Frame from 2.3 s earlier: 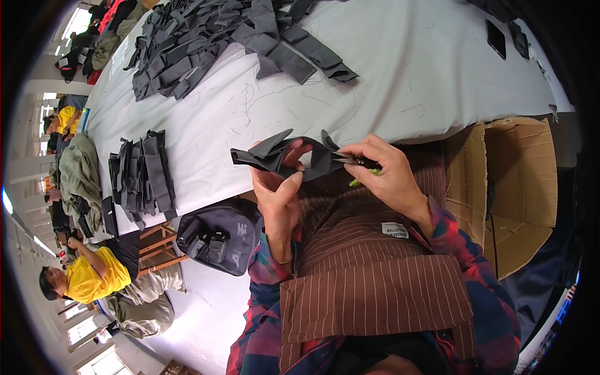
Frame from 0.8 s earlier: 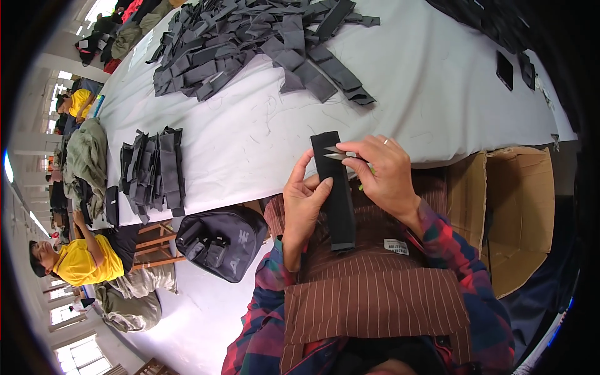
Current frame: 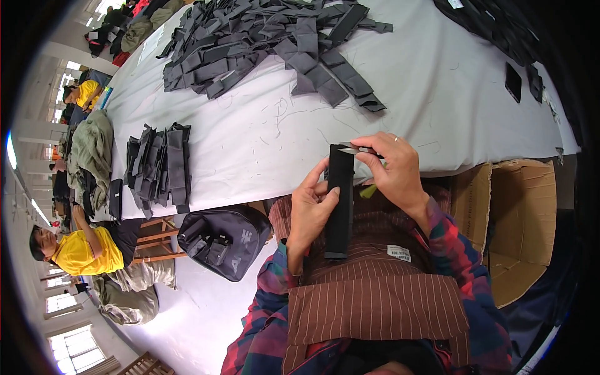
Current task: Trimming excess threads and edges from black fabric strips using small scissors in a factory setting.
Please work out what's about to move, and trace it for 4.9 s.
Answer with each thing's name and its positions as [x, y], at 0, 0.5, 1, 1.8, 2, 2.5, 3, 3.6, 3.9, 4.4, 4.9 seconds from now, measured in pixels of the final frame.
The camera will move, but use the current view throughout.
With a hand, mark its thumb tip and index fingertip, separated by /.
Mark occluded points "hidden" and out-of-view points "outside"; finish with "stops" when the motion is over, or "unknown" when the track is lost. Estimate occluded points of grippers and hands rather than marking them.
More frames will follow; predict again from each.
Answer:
small black thread snips with green ribbon: [360, 151] [367, 153] [352, 186] [353, 182] [349, 191] [347, 179] [342, 183] [344, 186] [355, 181] [370, 149] [353, 185]
black fabric strip: [339, 200] [346, 181] [334, 191] [326, 180] [328, 181] [328, 186] [337, 194] [339, 196] [338, 197] [340, 190] [329, 201]
left hand: [339, 190]/[328, 158] [344, 191]/[342, 159] [331, 190]/[337, 176] [318, 173]/[312, 156] [320, 174]/[313, 156] [328, 186]/[318, 159] [338, 199]/[332, 163] [339, 201]/[335, 167] [337, 200]/[333, 169] [340, 208]/[328, 176] [324, 184]/[327, 187]
right hand: [363, 155]/[359, 141] [368, 151]/[364, 147] [344, 188]/[347, 183] [352, 189]/[354, 171] [347, 198]/[346, 186] [347, 185]/[349, 174] [347, 186]/[343, 177] [345, 189]/[343, 182] [347, 191]/[343, 182] [351, 155]/[354, 155] [347, 186]/[343, 180]

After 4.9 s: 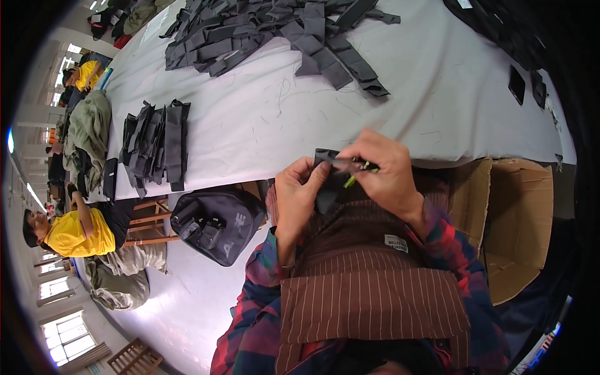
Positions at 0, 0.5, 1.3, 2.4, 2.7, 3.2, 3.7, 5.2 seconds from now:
small black thread snips with green ribbon: [356, 164] [350, 175] [352, 162] [359, 159] [355, 161] [358, 156] stops
black fabric strip: [330, 181] [328, 179] [332, 186] [328, 186] [329, 185] [325, 155] [334, 127] [332, 144]
left hand: [325, 163]/[328, 166] [318, 160]/[330, 158] [323, 168]/[331, 172] [306, 165]/[317, 165] [305, 167]/[313, 166] [322, 167]/[318, 160] [334, 159]/[316, 139] [334, 173]/[339, 151]
right hand: [349, 165]/[346, 158] [352, 179]/[341, 167] [355, 162]/[345, 150] [354, 164]/[353, 151] [356, 164]/[353, 154] [341, 165]/[339, 143] [349, 162]/[344, 143] [361, 159]/[359, 148]

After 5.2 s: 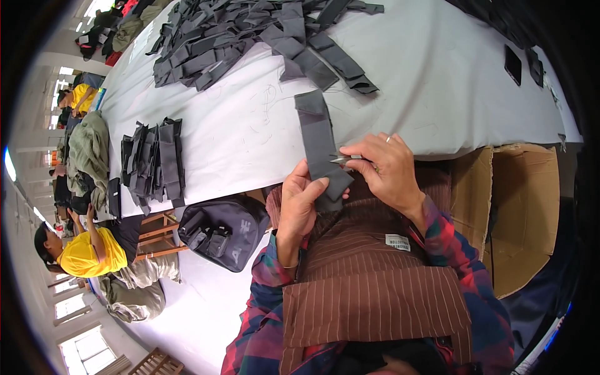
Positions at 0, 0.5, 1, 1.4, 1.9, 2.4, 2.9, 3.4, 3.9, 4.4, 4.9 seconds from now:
small black thread snips with green ribbon: [350, 158] [334, 163] [345, 152] [365, 139] [363, 128] [351, 138] [350, 148] [366, 136] [356, 149] [352, 153] [351, 152]
black fabric strip: [321, 150] [317, 150] [322, 151] [315, 146] [340, 156] [318, 178] [317, 171] [301, 164] [314, 142] stops
left hand: [325, 179]/[329, 156] [330, 181]/[331, 167] [334, 183]/[334, 172] [325, 190]/[324, 176] [341, 199]/[338, 175] [317, 180]/[328, 161] [324, 177]/[330, 168] [300, 146]/[296, 135] [321, 137]/[311, 127] stops
right hand: [352, 162]/[349, 152] [337, 168]/[333, 157] [338, 161]/[337, 150] [351, 140]/[359, 146] [341, 141]/[338, 116] [334, 153]/[326, 150] [332, 155]/[326, 152] [355, 145]/[350, 128] [358, 152]/[358, 145] [361, 152]/[357, 151] [360, 152]/[357, 150]

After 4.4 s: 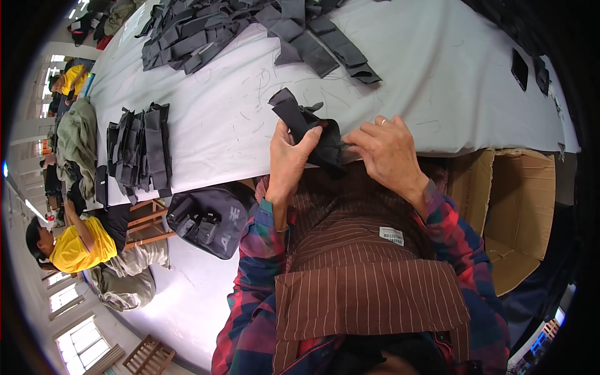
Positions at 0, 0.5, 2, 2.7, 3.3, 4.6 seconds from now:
small black thread snips with green ribbon: [350, 144] [348, 144] [371, 115] [364, 79] [412, 90] [360, 118]
black fabric strip: [311, 134] [307, 136] [302, 149] [128, 138] [167, 151] [167, 151]
black fabric strip: [345, 50] [345, 50] [345, 50] [333, 41] [377, 59] [337, 143]
black fabric strip: outside outside outside outside outside [351, 46]
left hand: [319, 128]/[310, 115] [315, 128]/[309, 118] [308, 148]/[305, 132] [142, 130]/[121, 125] [329, 101]/[340, 96] [336, 150]/[341, 130]
right hand: [359, 145]/[355, 143] [358, 144]/[355, 142] [367, 124]/[361, 115] [360, 84]/[357, 62] [387, 90]/[385, 76] [358, 117]/[359, 113]

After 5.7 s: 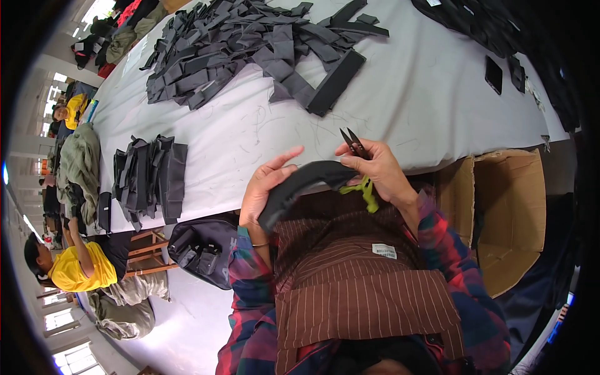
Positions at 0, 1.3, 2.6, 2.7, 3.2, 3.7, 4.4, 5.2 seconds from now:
small black thread snips with green ribbon: [356, 147] [327, 157] [339, 153] [335, 154] [338, 159] [348, 153] [315, 209] [349, 181]
black fabric strip: [302, 183] [298, 144] [318, 176] [321, 180] [322, 184] [316, 186] [287, 170] [309, 180]
left hand: [286, 171]/[302, 152] [305, 168]/[313, 155] [326, 205]/[326, 186] [327, 205]/[328, 186] [328, 208]/[329, 190] [320, 207]/[324, 193] [297, 185]/[297, 174] [309, 205]/[319, 184]
right hand: [342, 159]/[336, 155] [326, 164]/[323, 152] [336, 154]/[337, 147] [333, 156]/[334, 149] [336, 161]/[336, 154] [339, 152]/[340, 149] [318, 212]/[312, 202] [334, 182]/[333, 174]

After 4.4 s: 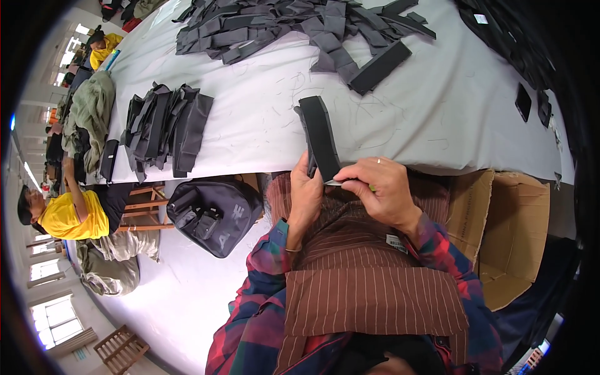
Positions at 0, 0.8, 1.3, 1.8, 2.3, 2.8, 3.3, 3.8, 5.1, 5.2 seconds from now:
small black thread snips with green ribbon: [344, 183] [382, 162] [391, 117] [371, 155] [366, 161] [354, 152] [358, 154] [355, 155] [365, 143] [372, 150]
black fabric strip: [320, 139] [343, 152] [355, 153] [339, 149] [341, 155] [342, 148] [340, 149] [339, 149] [340, 138] [335, 137]
left hand: [325, 157]/[325, 146] [336, 178]/[349, 160] [341, 183]/[350, 162] [332, 161]/[335, 152] [334, 164]/[338, 157] [333, 173]/[334, 158] [328, 176]/[331, 156] [326, 176]/[331, 157] [322, 178]/[324, 169] [320, 176]/[320, 169]
right hand: [345, 187]/[343, 175] [367, 159]/[367, 152] [375, 123]/[373, 129] [369, 159]/[367, 147] [368, 164]/[371, 155] [356, 156]/[360, 148] [358, 157]/[363, 151] [359, 157]/[362, 153] [352, 146]/[354, 135] [358, 154]/[360, 140]

